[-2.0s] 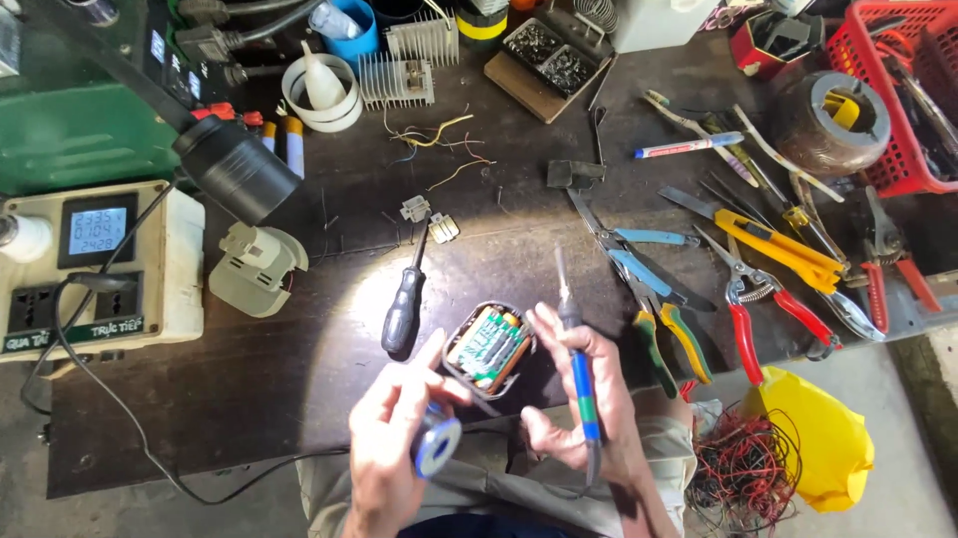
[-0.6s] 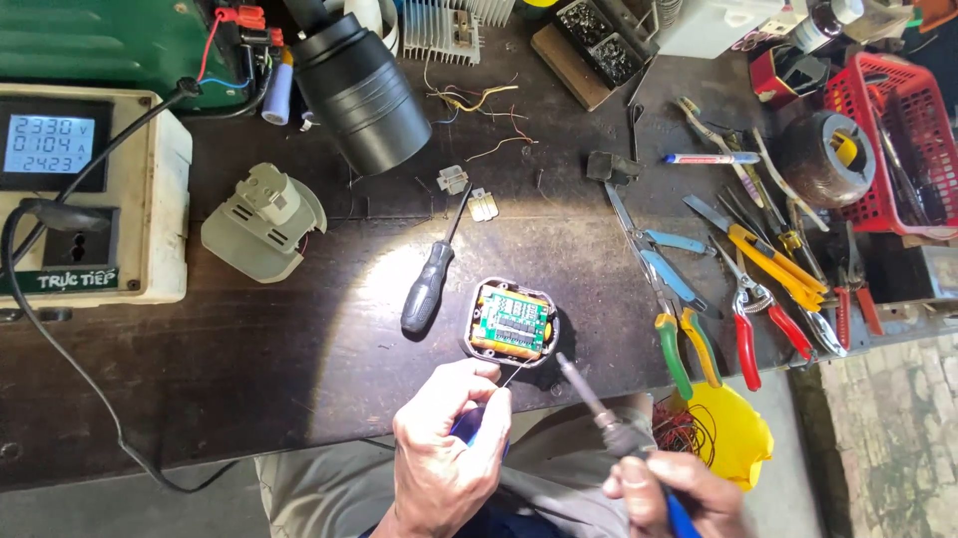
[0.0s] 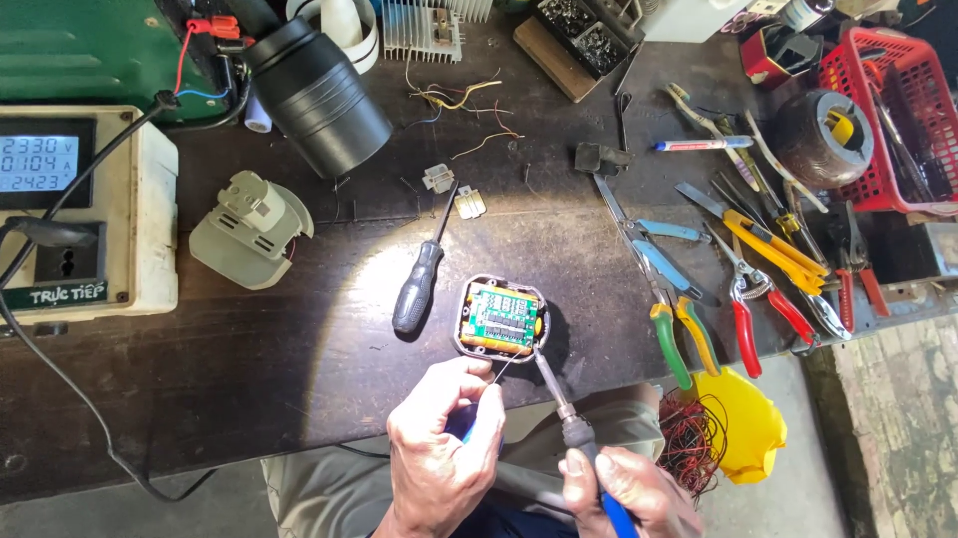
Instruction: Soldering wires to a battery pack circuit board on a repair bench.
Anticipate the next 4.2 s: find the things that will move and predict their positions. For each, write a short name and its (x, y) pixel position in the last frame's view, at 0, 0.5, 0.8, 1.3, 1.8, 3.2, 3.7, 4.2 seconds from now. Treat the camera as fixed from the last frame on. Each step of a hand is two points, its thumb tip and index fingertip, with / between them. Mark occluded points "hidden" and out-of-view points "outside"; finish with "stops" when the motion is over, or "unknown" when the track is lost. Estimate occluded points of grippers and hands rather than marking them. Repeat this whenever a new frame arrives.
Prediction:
blue-handled soldering iron: (599, 481) (585, 479) (584, 479) (583, 479) (583, 479) (604, 479) (633, 479) (671, 404)
right hand: (571, 461)/(601, 461) (556, 450)/(585, 459) (556, 448)/(583, 455) (554, 450)/(575, 453) (555, 448)/(574, 448) (571, 467)/(587, 446) (604, 476)/(614, 456) (609, 390)/(619, 388)

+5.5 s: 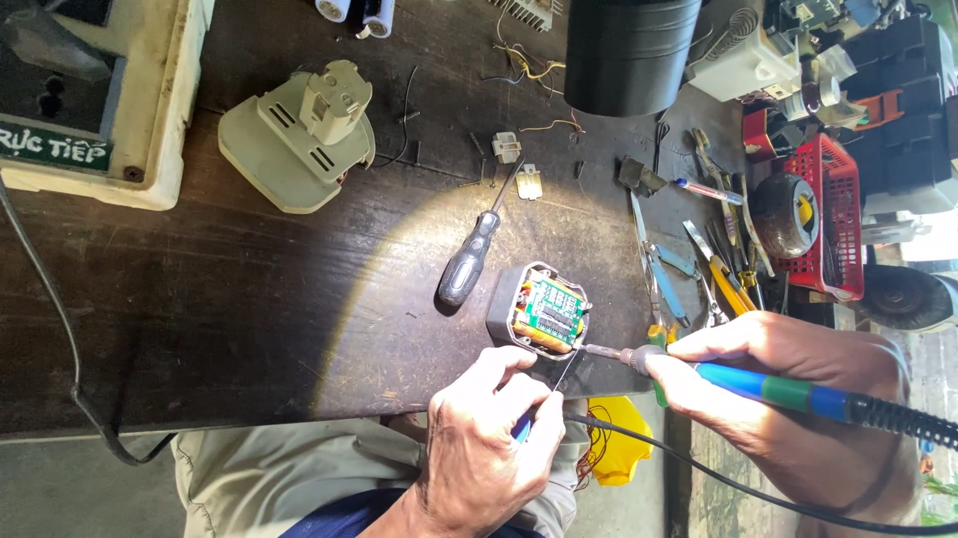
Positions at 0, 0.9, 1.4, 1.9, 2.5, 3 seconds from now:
blue-handled soldering iron: (738, 383) (729, 378) (713, 373) (711, 375) stops
right hand: (658, 366)/(672, 359) (650, 363)/(660, 355) (641, 363)/(647, 352) (641, 368)/(645, 350) (643, 368)/(650, 353) (638, 379)/(652, 350)

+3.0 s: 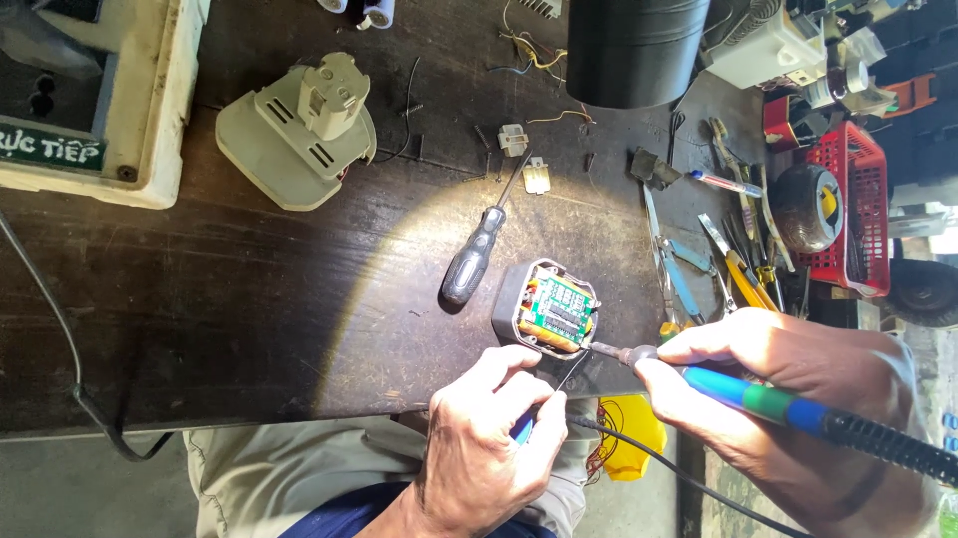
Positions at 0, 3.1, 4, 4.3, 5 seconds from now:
blue-handled soldering iron: (723, 389) outside outside stops
blue spool of solder wire: (522, 426) (295, 327) (251, 385) (450, 391) (621, 202)
black-handled screwdriver: (479, 247) (479, 247) (479, 247) (518, 246) (746, 448)
left hand: (554, 393)/(552, 395) outside (349, 398)/(326, 345) (593, 416)/(589, 352) (698, 248)/(696, 171)
right hand: (647, 384)/(662, 354) outside/(776, 3) (522, 234)/(523, 200) (541, 183)/(562, 222) (769, 460)/(737, 435)

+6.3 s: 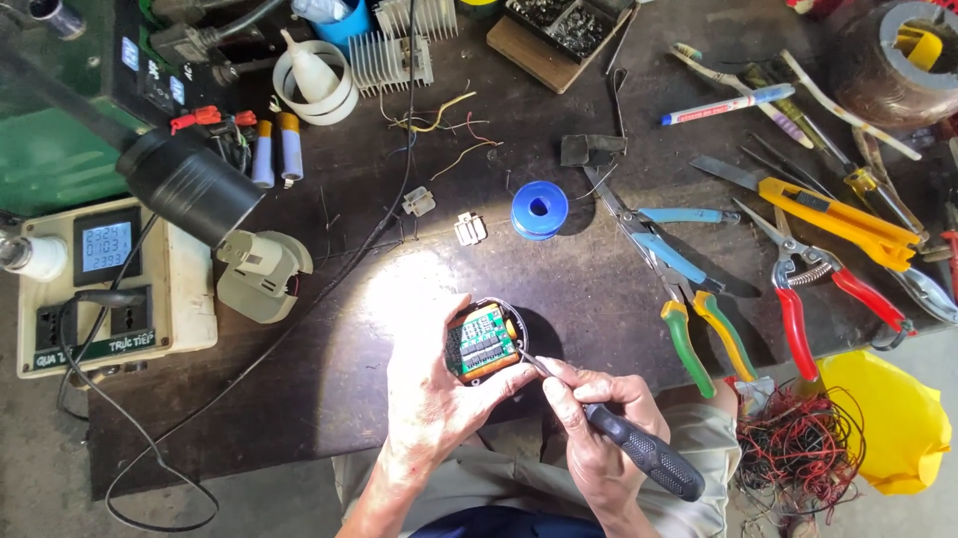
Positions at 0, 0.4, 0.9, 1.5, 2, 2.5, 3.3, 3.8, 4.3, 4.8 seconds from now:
black-handled screwdriver: (614, 427) (604, 435) (598, 441) (579, 456) (606, 439) (605, 444) (600, 449) (605, 449) (594, 448) (584, 444)
left hand: (533, 374)/(469, 298) (530, 375)/(467, 298) (530, 374)/(465, 296) (506, 363)/(463, 293) (509, 363)/(470, 297) (512, 366)/(481, 293) (519, 364)/(484, 296) (516, 365)/(471, 300) (513, 361)/(463, 298) (509, 358)/(457, 307)
right hand: (554, 386)/(581, 397) (545, 386)/(572, 406) (541, 395)/(568, 411) (528, 415)/(543, 412) (552, 391)/(571, 414) (551, 388)/(580, 412) (548, 397)/(573, 412) (549, 400)/(572, 417) (536, 405)/(556, 409) (533, 405)/(554, 412)

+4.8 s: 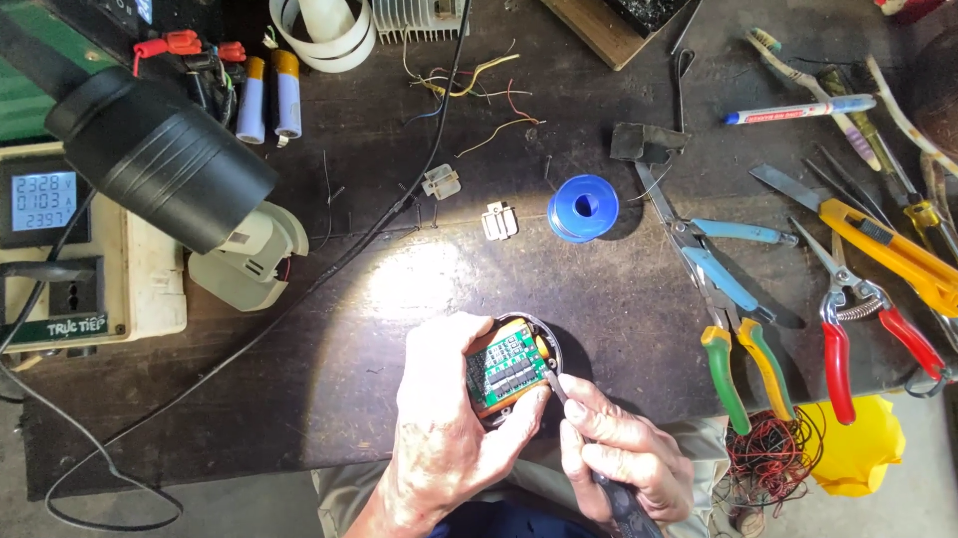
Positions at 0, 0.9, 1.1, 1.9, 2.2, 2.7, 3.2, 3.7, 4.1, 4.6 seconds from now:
open battery pack with green circuit board: (510, 365) (506, 363) (500, 363) (505, 339) stops
blue-handled soldering iron: hidden hidden hidden outside outside outside outside (811, 526) (790, 502) (703, 475)
blue spool of solder wire: (582, 208) (582, 208) (582, 208) (582, 208) (582, 208) (582, 208) (582, 208) (582, 208) (589, 254) (410, 526)
black-handled screwdriver: (611, 487) (605, 509) (662, 523) (343, 492) (347, 355) (308, 399) (320, 377) stops
left hand: (540, 391)/(486, 327) (518, 462)/(485, 324) (483, 451)/(514, 323) outside (320, 422)/(332, 394) (293, 441)/(258, 410) (210, 430)/(210, 422) (611, 307)/(619, 244) (629, 285)/(642, 263) (468, 508)/(464, 494)
right hand: (561, 444)/(587, 456) (564, 460)/(576, 497) (623, 475)/(642, 510) (489, 501)/(488, 498) outside outside outside outside/(846, 528) outside/(822, 487) (665, 448)/(672, 459)

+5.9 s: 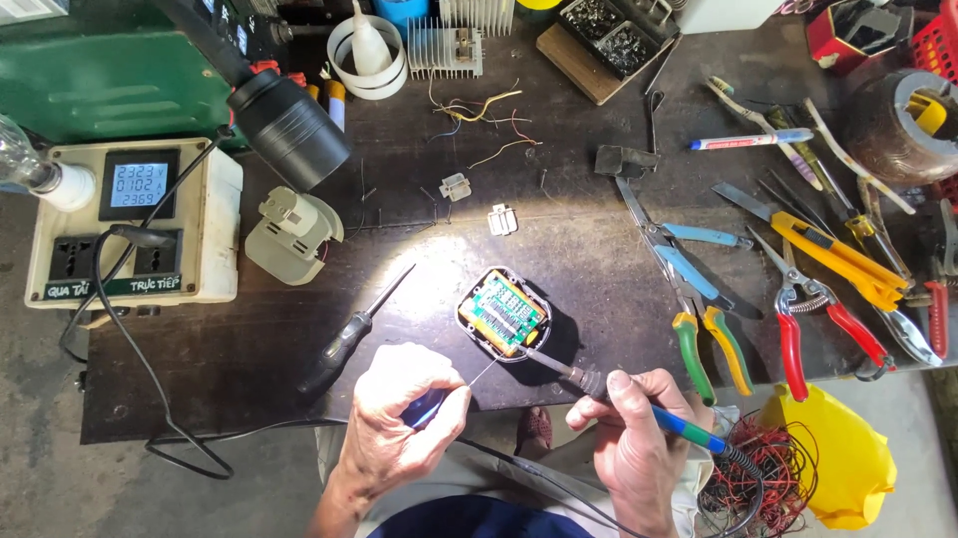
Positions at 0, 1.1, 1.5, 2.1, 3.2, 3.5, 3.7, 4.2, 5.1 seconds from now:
blue-handled soldering iron: (656, 414) (653, 418) (657, 418) (661, 419) (658, 423) (679, 448) (677, 452) (683, 450) (675, 447)
blue spool of solder wire: (425, 407) (438, 397) (447, 392) (451, 387) (430, 392) (398, 386) (377, 383) stops
black-handled screwdriver: (346, 341) (346, 341) (346, 341) (346, 341) (346, 341) (346, 341) (346, 341) (340, 339) (399, 452)
left hand: (462, 392)/(461, 396) (473, 382)/(465, 388) (480, 379)/(474, 382) (483, 375)/(479, 377) (466, 375)/(460, 371) (425, 361)/(406, 364) (396, 397)/(361, 330) (337, 367)/(316, 355) (357, 482)/(381, 430)
right hand: (617, 371)/(615, 403) (618, 369)/(610, 396) (623, 372)/(622, 405) (626, 374)/(625, 405) (630, 383)/(620, 401) (643, 413)/(644, 423) (638, 419)/(648, 425) (650, 422)/(657, 422) (688, 451)/(651, 417)

